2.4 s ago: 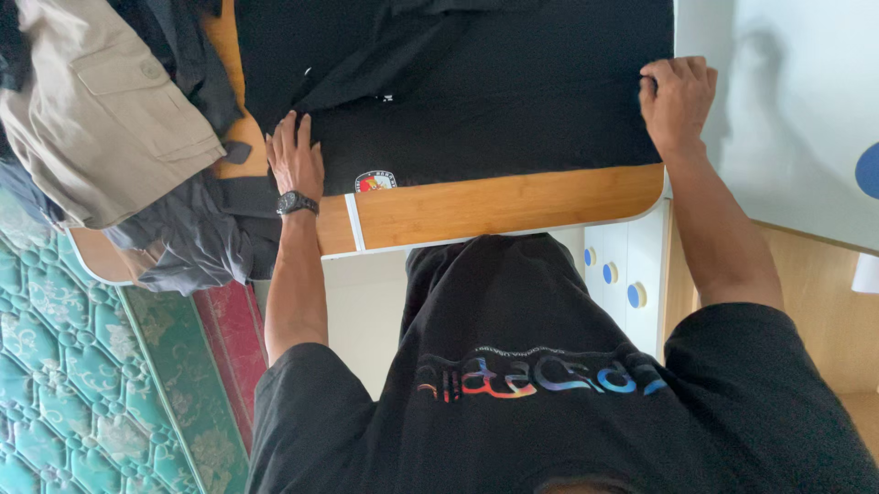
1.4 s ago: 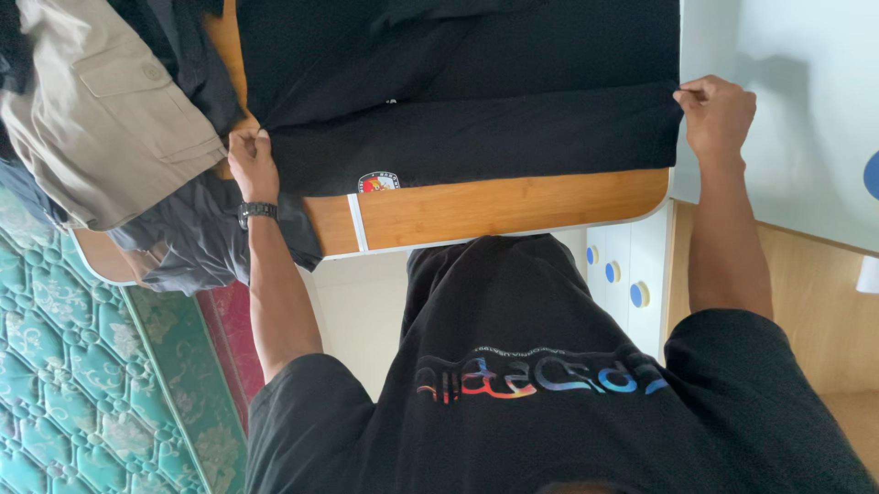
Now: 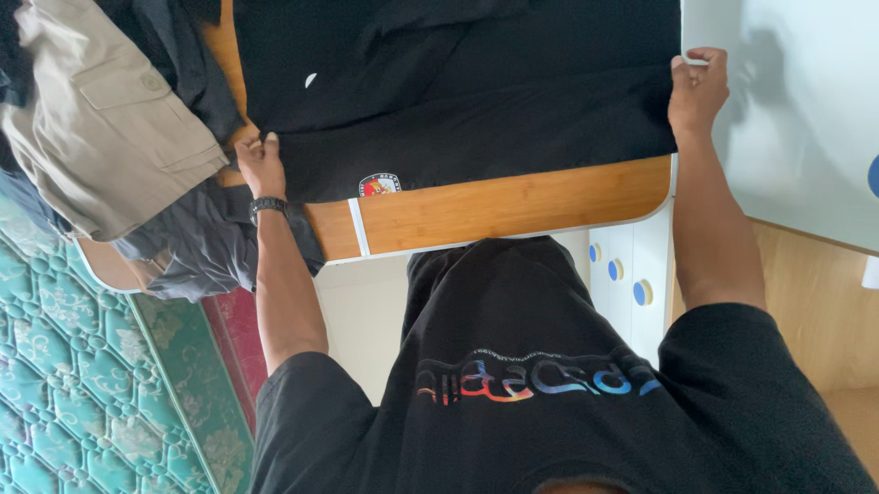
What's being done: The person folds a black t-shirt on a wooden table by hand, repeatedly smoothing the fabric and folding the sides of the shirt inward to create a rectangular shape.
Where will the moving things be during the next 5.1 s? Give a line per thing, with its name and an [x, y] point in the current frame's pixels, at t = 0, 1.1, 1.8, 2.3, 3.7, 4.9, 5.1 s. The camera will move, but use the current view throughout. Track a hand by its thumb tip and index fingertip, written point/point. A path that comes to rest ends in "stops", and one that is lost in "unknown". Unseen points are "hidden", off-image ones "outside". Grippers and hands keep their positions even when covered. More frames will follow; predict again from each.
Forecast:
left hand: [271, 134]/[261, 135] [279, 136]/[263, 134] [283, 183]/[269, 184] [290, 191]/[258, 163] [439, 161]/[425, 119] [458, 163]/[450, 123] [459, 163]/[451, 123]
right hand: [678, 63]/[692, 53] [691, 66]/[710, 51] [669, 121]/[680, 129] [665, 132]/[699, 109] [536, 143]/[563, 93] [668, 78]/[692, 57] [667, 80]/[693, 49]

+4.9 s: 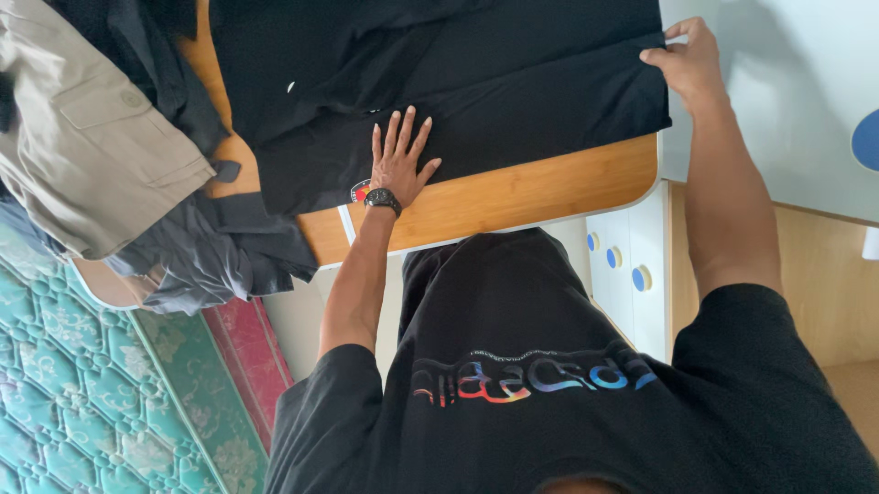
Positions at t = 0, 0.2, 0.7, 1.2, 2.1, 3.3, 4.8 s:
left hand: [441, 160]/[430, 120] [441, 160]/[430, 120] [441, 161]/[430, 120] [435, 156]/[420, 113] [414, 143]/[399, 107] [356, 166]/[329, 136] [336, 173]/[309, 142]
right hand: [648, 58]/[671, 35] [647, 61]/[672, 27] [648, 37]/[680, 4] [568, 107]/[590, 54] [583, 85]/[609, 37] [583, 99]/[607, 52] [567, 111]/[589, 64]

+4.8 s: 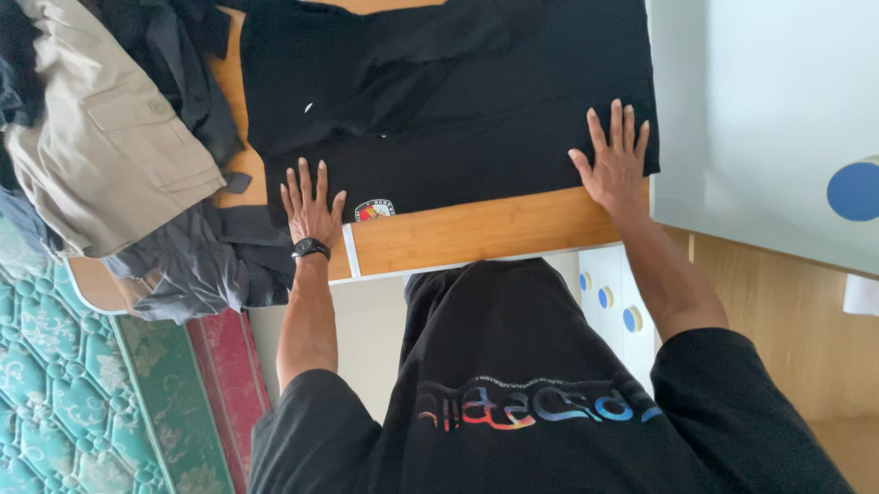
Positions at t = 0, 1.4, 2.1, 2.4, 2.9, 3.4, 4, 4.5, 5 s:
left hand: [345, 190]/[322, 158] [478, 177]/[473, 125] [476, 178]/[465, 130] [422, 173]/[403, 134] [423, 181]/[403, 142] [326, 194]/[304, 165] [452, 168]/[449, 134] [453, 168]/[449, 133] [470, 175]/[462, 136]
right hand: [572, 150]/[594, 109] [471, 168]/[482, 119] [474, 167]/[479, 124] [551, 144]/[570, 100] [484, 181]/[492, 134] [567, 146]/[588, 102] [465, 166]/[471, 121] [554, 137]/[580, 90] [497, 151]/[506, 114]

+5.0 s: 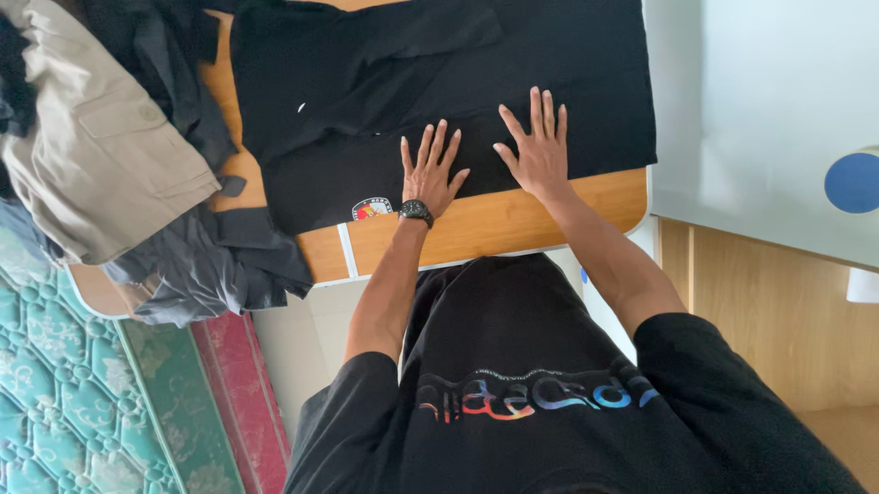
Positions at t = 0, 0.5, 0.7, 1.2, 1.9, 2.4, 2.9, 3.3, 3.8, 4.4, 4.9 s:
left hand: [467, 169]/[457, 131] [419, 166]/[402, 133] [362, 191]/[343, 159] [427, 182]/[411, 143] [330, 194]/[306, 167] [447, 175]/[440, 141] [327, 192]/[305, 163] [409, 178]/[394, 145] [414, 175]/[401, 142] stops
right hand: [492, 145]/[500, 108] [519, 147]/[530, 105] [557, 143]/[577, 100] [478, 175]/[481, 130] [561, 138]/[579, 100] [449, 184]/[449, 142] [564, 133]/[586, 91] [449, 189]/[447, 145] [545, 184]/[560, 138] [562, 180]/[591, 135] [559, 198]/[587, 156]

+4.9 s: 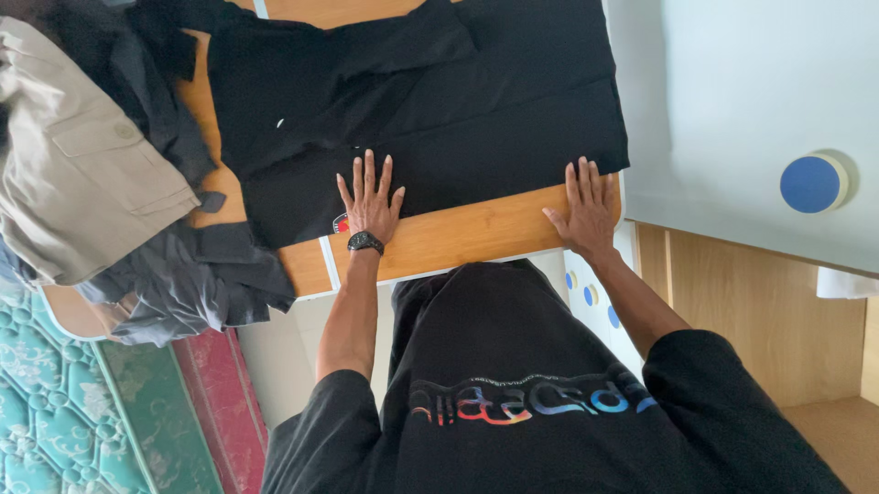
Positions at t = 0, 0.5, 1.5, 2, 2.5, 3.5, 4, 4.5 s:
left hand: [403, 188]/[388, 156] [407, 189]/[392, 157] [453, 200]/[448, 166] [532, 219]/[544, 184] [350, 184]/[312, 163] [393, 191]/[372, 160] [391, 193]/[370, 162] [443, 180]/[435, 145]
right hand: [545, 208]/[571, 166] [543, 213]/[556, 175] [536, 206]/[549, 169] [544, 201]/[561, 163] [527, 150]/[554, 112] [552, 146]/[577, 104] [539, 157]/[566, 113] [446, 184]/[449, 142]

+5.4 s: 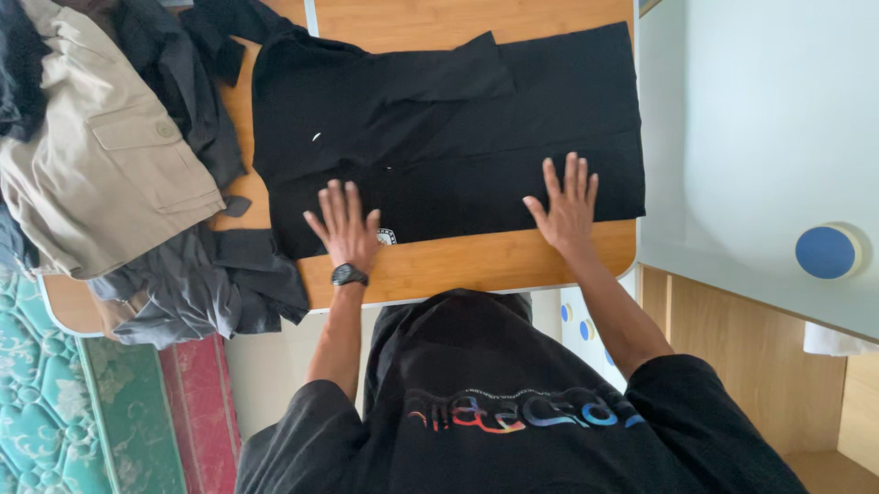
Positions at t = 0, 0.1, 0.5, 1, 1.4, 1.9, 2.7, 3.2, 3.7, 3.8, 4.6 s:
left hand: [376, 212]/[352, 183] [360, 214]/[335, 188] [374, 198]/[343, 167] [410, 107]/[395, 72] [421, 120]/[425, 107] [428, 213]/[440, 207] [377, 203]/[402, 203] [306, 187]/[338, 175] [272, 213]/[304, 189] [271, 214]/[303, 188] [271, 213]/[314, 184]
right hand: [526, 199]/[549, 161] [545, 195]/[569, 158] [559, 188]/[587, 154] [531, 168]/[551, 142] [480, 143]/[477, 150] [428, 169]/[448, 161] [489, 164]/[482, 159] [470, 244]/[476, 228] [509, 287]/[505, 272] [513, 285]/[511, 268] [544, 186]/[546, 182]

